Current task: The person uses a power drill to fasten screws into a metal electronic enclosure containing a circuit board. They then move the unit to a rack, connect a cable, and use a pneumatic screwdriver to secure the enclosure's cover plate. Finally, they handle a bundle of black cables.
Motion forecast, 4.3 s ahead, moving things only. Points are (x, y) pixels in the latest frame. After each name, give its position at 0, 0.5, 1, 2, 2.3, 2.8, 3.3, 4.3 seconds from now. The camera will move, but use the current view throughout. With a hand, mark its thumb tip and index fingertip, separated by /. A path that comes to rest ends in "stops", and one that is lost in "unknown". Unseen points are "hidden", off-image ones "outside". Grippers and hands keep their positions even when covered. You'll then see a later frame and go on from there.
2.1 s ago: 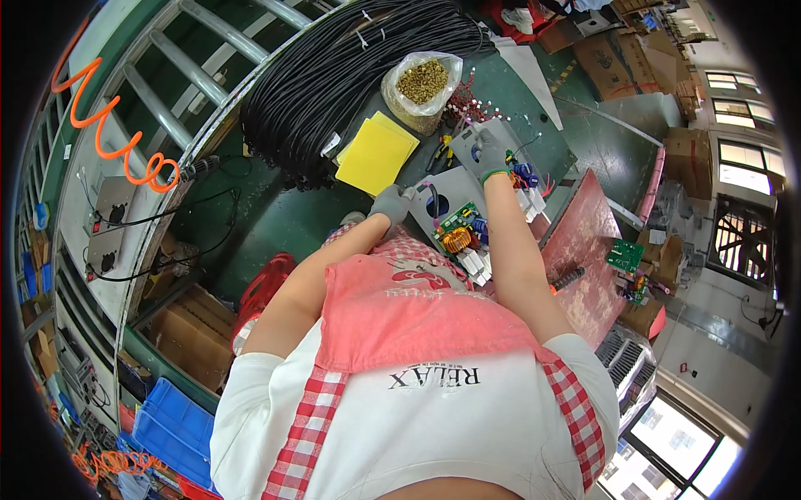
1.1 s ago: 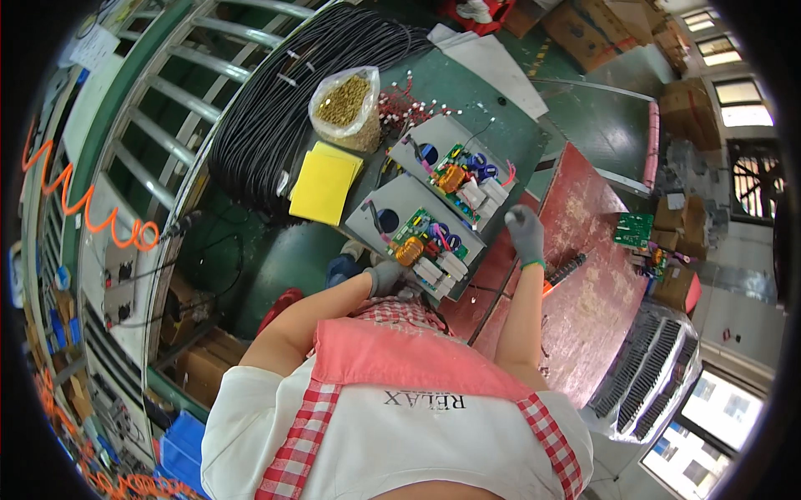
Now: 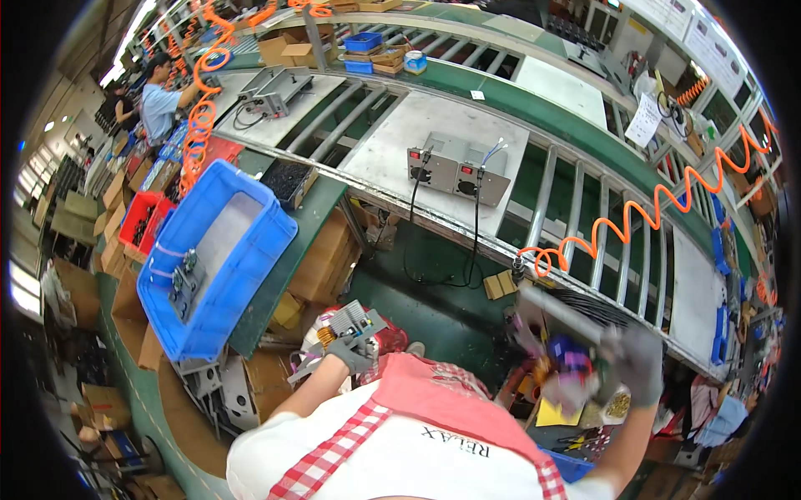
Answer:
grey metal panel with circuit board: (338, 337) (371, 297) (374, 175) (440, 146) stops
grey metal panel with circuit board: (569, 344) (488, 92) (492, 139) (482, 127) (482, 127) (489, 146) (484, 155) (491, 161)
left hand: (350, 341)/(356, 337) (344, 313)/(351, 312) (367, 192)/(377, 195) (417, 183)/(416, 163) (412, 186)/(416, 166) (471, 181)/(488, 174) (475, 194)/(478, 177) (278, 197)/(275, 197)
right hand: (606, 347)/(613, 341) (497, 82)/(497, 77) (480, 127)/(478, 127) (437, 156)/(441, 157) (430, 154)/(433, 157) (498, 149)/(509, 148) (485, 172)/(496, 182) (519, 285)/(524, 291)

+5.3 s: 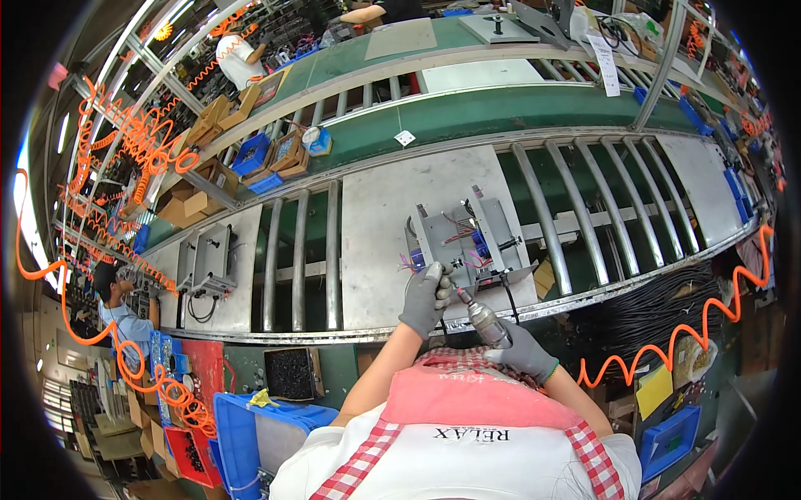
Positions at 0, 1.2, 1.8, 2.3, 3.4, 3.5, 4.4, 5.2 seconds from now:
grey metal panel with circuit board: (424, 242) (424, 242) (432, 253) (434, 253) (443, 245) stops
silver pneumatic screwdriver: (486, 322) (493, 347) (466, 343) (462, 339) (470, 334) (471, 334) (464, 342) (473, 334)
left hand: (435, 263)/(446, 268) (419, 262)/(421, 275) (429, 245)/(420, 261) (432, 243)/(424, 259) (447, 240)/(437, 254) (447, 240)/(438, 252) (438, 279)/(448, 288) (436, 288)/(456, 277)
right hand: (488, 354)/(487, 327) (480, 373)/(497, 358) (456, 357)/(472, 352) (451, 352)/(464, 349) (460, 345)/(473, 341) (459, 345)/(471, 341) (453, 368)/(471, 347) (460, 350)/(473, 344)

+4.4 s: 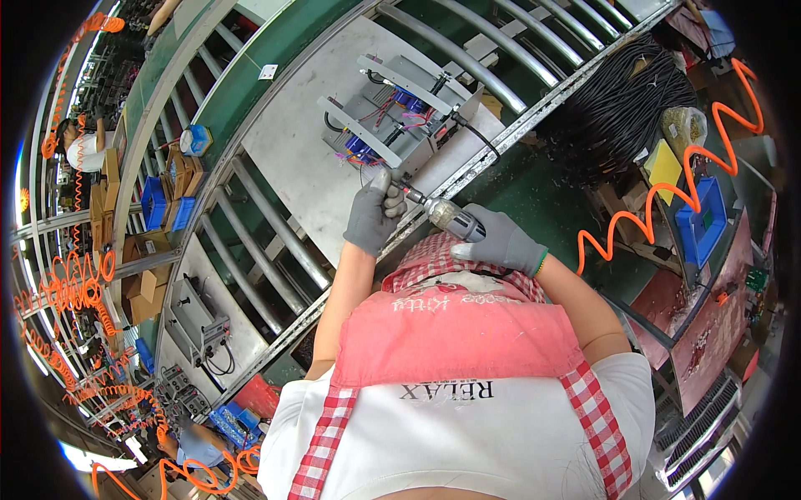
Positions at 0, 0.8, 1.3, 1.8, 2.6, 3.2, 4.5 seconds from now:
silver pneumatic screwdriver: (451, 217) (454, 203) (453, 203) (456, 202) (449, 198) (457, 224) (515, 168)
left hand: (378, 172)/(396, 174) (386, 182)/(398, 158) (382, 180)/(397, 159) (384, 179)/(400, 159) (387, 178)/(400, 158) (372, 171)/(387, 166) (461, 124)/(474, 131)
right hand: (457, 252)/(461, 218) (452, 227)/(462, 212) (451, 228)/(463, 213) (452, 227)/(467, 201) (449, 220)/(453, 212) (456, 255)/(468, 234) (527, 194)/(524, 185)

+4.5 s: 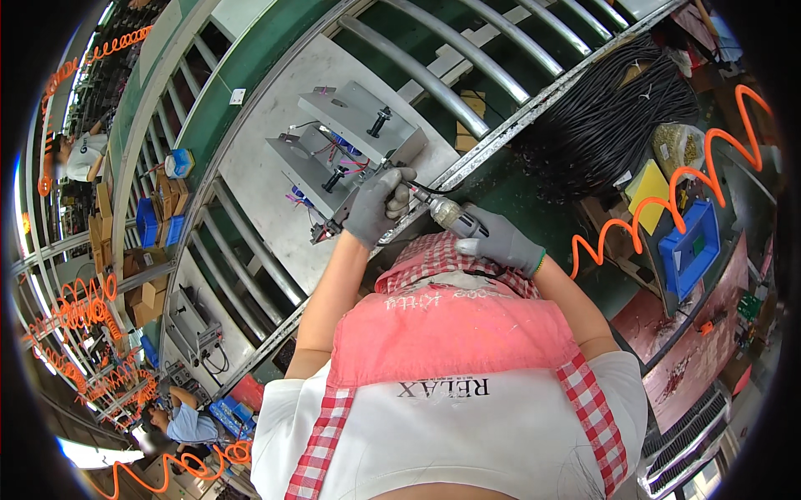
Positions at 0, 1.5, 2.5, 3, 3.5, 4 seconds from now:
silver pneumatic screwdriver: (453, 216) (447, 190) (440, 215) (443, 219) (445, 206) (437, 194)
left hand: (395, 173)/(412, 175) (345, 117)/(346, 128) (354, 169)/(369, 173) (374, 178)/(387, 175) (383, 189)/(378, 175) (366, 179)/(376, 156)
right hand: (459, 248)/(464, 231) (447, 206)/(452, 186) (446, 246)/(448, 219) (450, 250)/(452, 227) (447, 233)/(452, 219) (436, 218)/(444, 209)

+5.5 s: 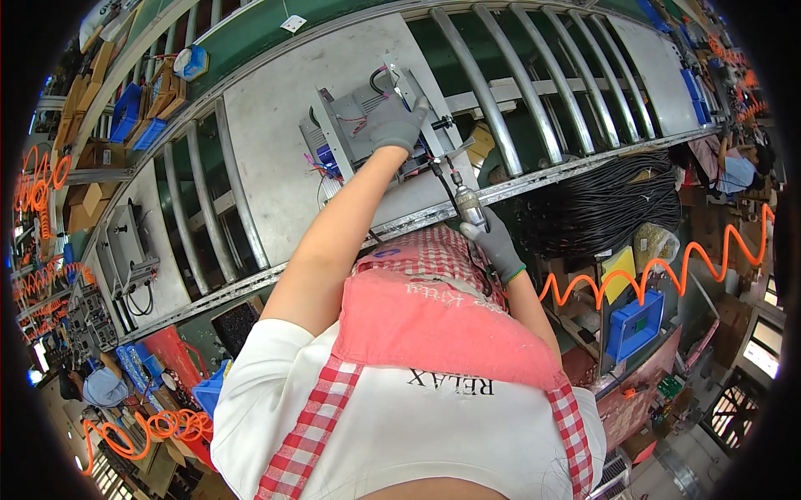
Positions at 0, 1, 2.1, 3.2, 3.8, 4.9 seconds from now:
grey metal panel with circuit board: (332, 141) (332, 141) (290, 198) (288, 138) (288, 138) (297, 136)
grey metal enclosure with black power cord: (335, 160) (335, 160) (305, 218) (309, 150) (309, 150) (319, 149)
silver pneumatic screwdriver: (468, 205) (468, 204) (447, 244) (348, 249) (351, 232) (344, 218)
left hand: (423, 101)/(395, 103) (417, 99)/(394, 98) (286, 219)/(282, 234) (296, 213)/(306, 209) (306, 219)/(319, 218) (302, 215)/(302, 213)
right hand: (464, 227)/(468, 216) (462, 224)/(466, 215) (442, 270)/(447, 251) (353, 279)/(361, 248) (354, 253)/(363, 244) (347, 236)/(358, 226)

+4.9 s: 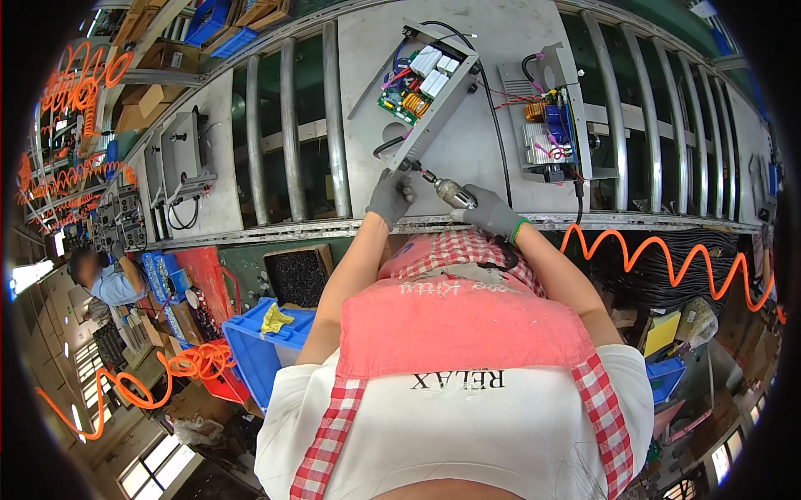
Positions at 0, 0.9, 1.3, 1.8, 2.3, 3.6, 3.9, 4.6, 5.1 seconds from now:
grey metal panel with circuit board: (418, 87) (384, 82) (384, 82) (384, 82) (389, 77) (394, 75) (384, 78) (357, 74) (357, 74)
grey metal panel with circuit board: (563, 115) (563, 115) (563, 115) (563, 115) (563, 115) (563, 115) (563, 115) (543, 111) (523, 131)
grey metal enclosure with black power cord: (441, 110) (396, 109) (396, 109) (396, 109) (425, 80) (421, 94) (405, 107) (364, 102) (364, 102)
grey metal enclosure with black power cord: (544, 137) (544, 137) (544, 137) (544, 137) (544, 137) (544, 137) (544, 137) (520, 134) (531, 173)
silver pneumatic screwdriver: (454, 194) (454, 192) (455, 200) (454, 190) (465, 152) (471, 154) (532, 233) (590, 270) (584, 260)
left hand: (402, 172)/(401, 170) (383, 154)/(392, 151) (399, 147)/(411, 157) (413, 137)/(421, 147) (432, 91)/(419, 91) (412, 59)/(398, 55) (371, 113)/(346, 109) (501, 119)/(495, 129) (508, 149)/(505, 154)
right hand: (454, 215)/(464, 205) (454, 220)/(462, 201) (453, 228)/(463, 208) (452, 215)/(460, 204) (456, 175)/(468, 170) (465, 175)/(471, 171) (520, 249)/(531, 243) (581, 275)/(580, 277) (575, 270)/(575, 269)

